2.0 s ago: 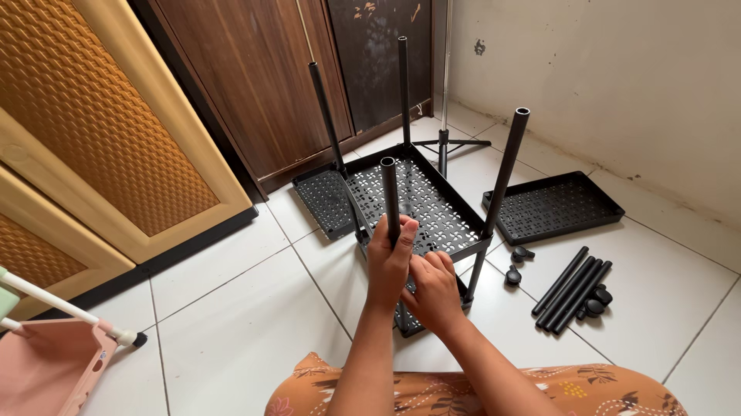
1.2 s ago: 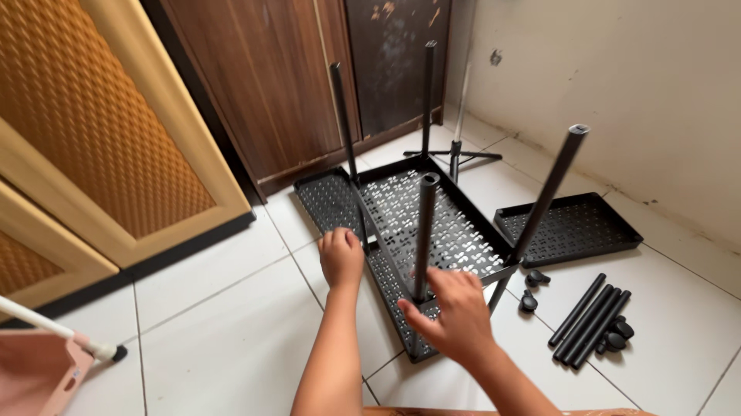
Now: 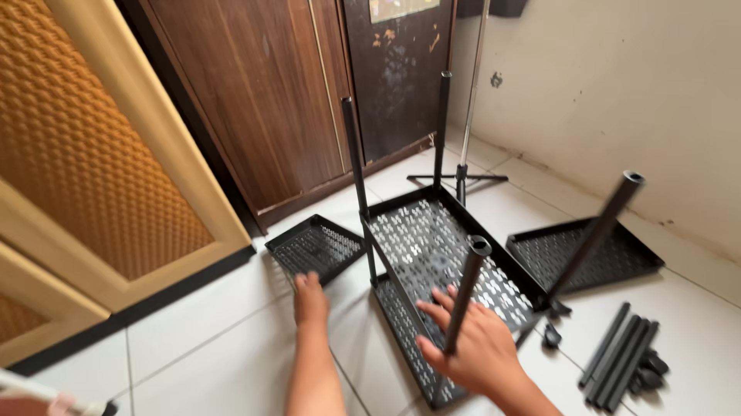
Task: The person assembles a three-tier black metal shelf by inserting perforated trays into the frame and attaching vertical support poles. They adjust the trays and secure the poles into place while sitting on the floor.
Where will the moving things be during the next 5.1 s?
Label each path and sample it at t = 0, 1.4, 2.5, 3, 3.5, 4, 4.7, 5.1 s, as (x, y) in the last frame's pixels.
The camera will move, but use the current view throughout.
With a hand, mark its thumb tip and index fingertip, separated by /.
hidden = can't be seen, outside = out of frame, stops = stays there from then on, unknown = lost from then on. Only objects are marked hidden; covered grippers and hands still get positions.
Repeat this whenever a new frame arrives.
black shelf frame with poles: (449, 260) (491, 357) (481, 351) (488, 349) (481, 341) (487, 345) (499, 353) (495, 357)
black perforated tray: (316, 250) (482, 165) (475, 170) (481, 172) (478, 168) (478, 172) (487, 174) (483, 178)
left hand: (317, 284)/(316, 277) (435, 254)/(453, 232) (380, 244)/(378, 209) (365, 242)/(384, 204) (371, 204)/(382, 216) (379, 222)/(379, 178) (373, 220)/(394, 209) (370, 227)/(391, 217)
right hand: (422, 340)/(425, 301) (628, 198)/(585, 173) (593, 194)/(561, 207) (591, 197)/(560, 208) (593, 195)/(557, 207) (587, 201)/(550, 212) (561, 245)/(593, 188) (567, 246)/(602, 196)

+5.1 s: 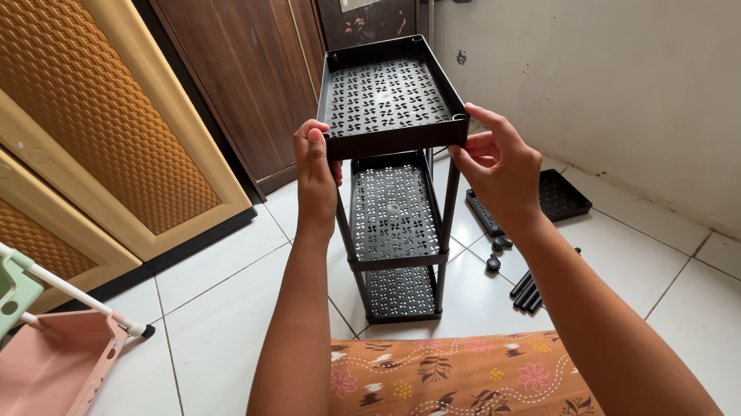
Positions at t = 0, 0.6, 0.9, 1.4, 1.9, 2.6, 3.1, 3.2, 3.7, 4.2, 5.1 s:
black shelf frame with poles: (394, 210) (394, 209) (394, 210) (393, 209) (393, 210) (393, 211) (390, 220) (387, 228) stops
left hand: (311, 132)/(333, 133) (311, 134)/(334, 132) (312, 136)/(335, 133) (310, 135)/(333, 132) (310, 136)/(334, 133) (308, 138)/(333, 132) (314, 149)/(323, 120) (316, 157)/(320, 130) (329, 167)/(337, 169) (315, 163)/(328, 153) (318, 145)/(325, 139)
right hand: (453, 145)/(469, 105) (453, 147)/(463, 113) (453, 147)/(464, 114) (452, 153)/(464, 114) (453, 149)/(464, 118) (450, 149)/(465, 122) (372, 174)/(366, 128) (341, 168)/(333, 125) (330, 157)/(328, 133) (337, 161)/(331, 138) (339, 167)/(335, 147)

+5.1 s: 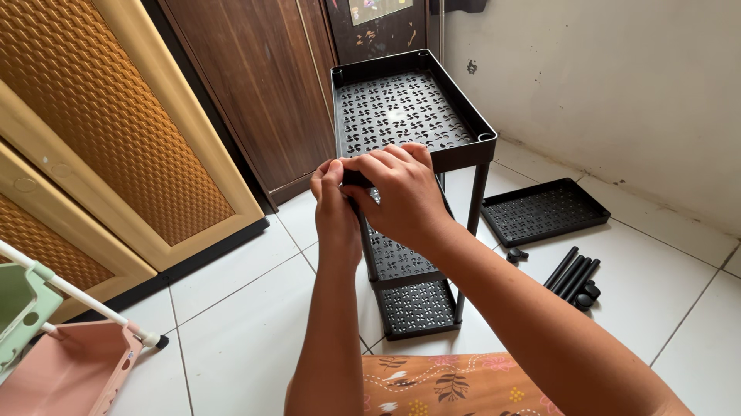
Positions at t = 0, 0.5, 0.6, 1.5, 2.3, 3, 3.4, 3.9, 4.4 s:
black shelf frame with poles: (397, 248) (400, 232) (398, 229) (391, 233) (400, 228) (404, 215) stops
black perforated tray: (402, 112) (391, 119) (387, 119) (373, 121) (387, 118) stops
left hand: (330, 165)/(336, 158) (301, 181)/(305, 179) (290, 179)/(286, 176) (294, 189)/(307, 194) (311, 175)/(289, 152) (329, 181)/(312, 149) (329, 180)/(311, 152) stops
right hand: (352, 188)/(347, 169) (392, 185)/(404, 171) (414, 180)/(426, 168) (444, 146)/(458, 97) (419, 181)/(433, 144) (449, 157)/(462, 132) (454, 159)/(464, 131) (449, 161)/(462, 132) (449, 163)/(462, 135)

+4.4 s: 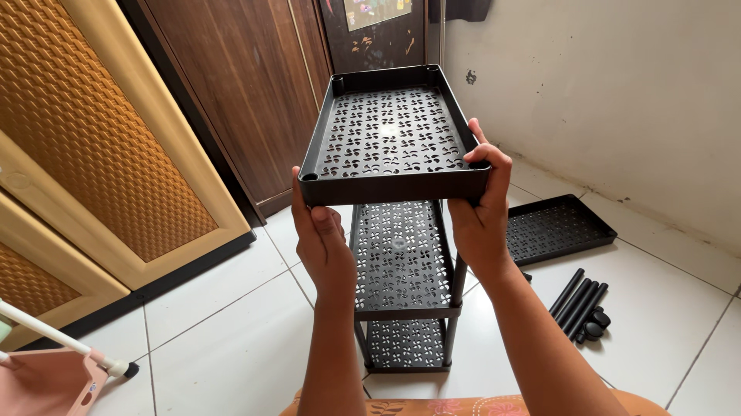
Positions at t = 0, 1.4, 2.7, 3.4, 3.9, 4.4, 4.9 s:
left hand: (317, 205)/(297, 171) (312, 199)/(318, 181) (312, 203)/(315, 183) (314, 205)/(316, 184) (307, 200)/(310, 180) (333, 107)/(321, 121) (347, 128)/(337, 137)
right hand: (453, 185)/(470, 157) (451, 185)/(469, 160) (444, 182)/(466, 169) (448, 187)/(464, 170) (463, 165)/(459, 176) (427, 88)/(439, 98) (416, 125)/(421, 129)

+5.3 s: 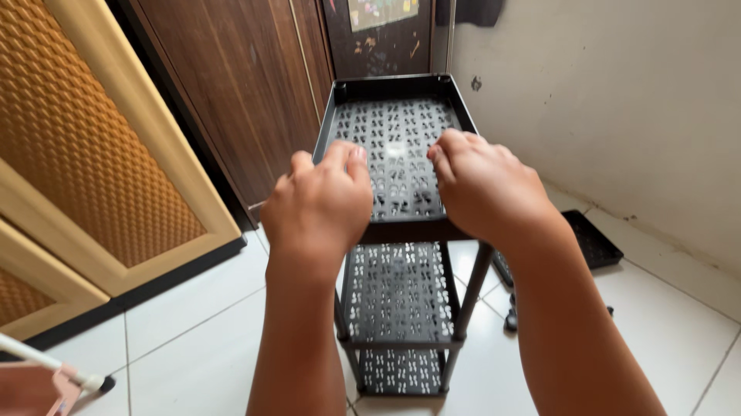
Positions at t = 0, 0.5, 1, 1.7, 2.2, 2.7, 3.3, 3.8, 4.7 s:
black shelf frame with poles: (398, 283) (427, 303) (422, 304) (395, 294) (394, 285) (398, 287) (378, 266) (427, 286) (424, 279)
black perforated tray: (396, 151) (391, 155) (393, 160) (371, 166) (377, 160) (383, 165) (384, 150) (405, 150) (400, 141)
left hand: (356, 158)/(349, 158) (439, 185)/(439, 186) (468, 195)/(447, 175) (259, 220)/(284, 216) (263, 181)/(281, 192) (280, 144)/(268, 141) (495, 163)/(494, 162) (415, 155)/(421, 185) (435, 157)/(422, 154)
right hand: (437, 153)/(443, 162) (443, 127)/(435, 129) (506, 126)/(491, 115) (478, 111)/(483, 117) (468, 110)/(495, 114) (458, 119)/(484, 95) (493, 96)/(484, 101) (504, 76)/(513, 79) (477, 122)/(475, 129)

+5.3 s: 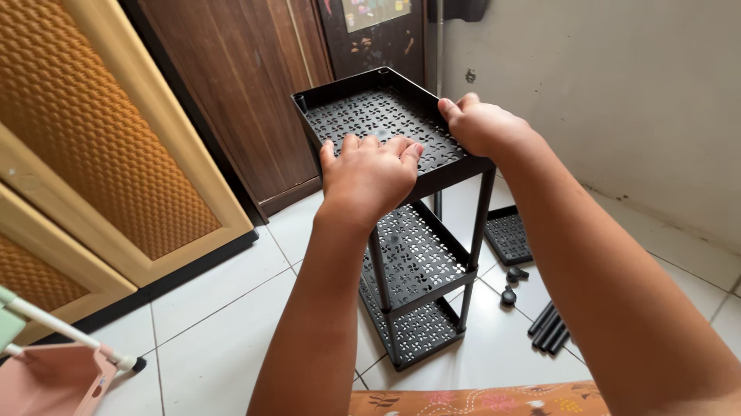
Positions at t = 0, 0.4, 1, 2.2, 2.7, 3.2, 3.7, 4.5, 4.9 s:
black shelf frame with poles: (415, 254) (413, 251) (412, 253) (410, 251) (412, 256) (411, 257) (411, 254) (309, 279) (332, 284)
black perforated tray: (386, 125) (402, 130) (412, 134) (385, 124) (384, 128) (383, 129) (382, 130) (409, 207) (434, 241)
left hand: (415, 145)/(410, 144) (398, 103)/(389, 104) (408, 85)/(393, 49) (377, 134)/(336, 112) (384, 151)/(346, 149) (374, 148)/(348, 149) (335, 180)/(381, 205) (426, 219)/(405, 222) (462, 267)/(423, 247)
right hand: (443, 101)/(466, 104) (445, 98)/(462, 108) (444, 101)/(458, 114) (452, 103)/(467, 142) (461, 109)/(479, 138) (461, 109)/(476, 136) (460, 108)/(478, 138) (469, 231)/(451, 242) (475, 287)/(463, 288)

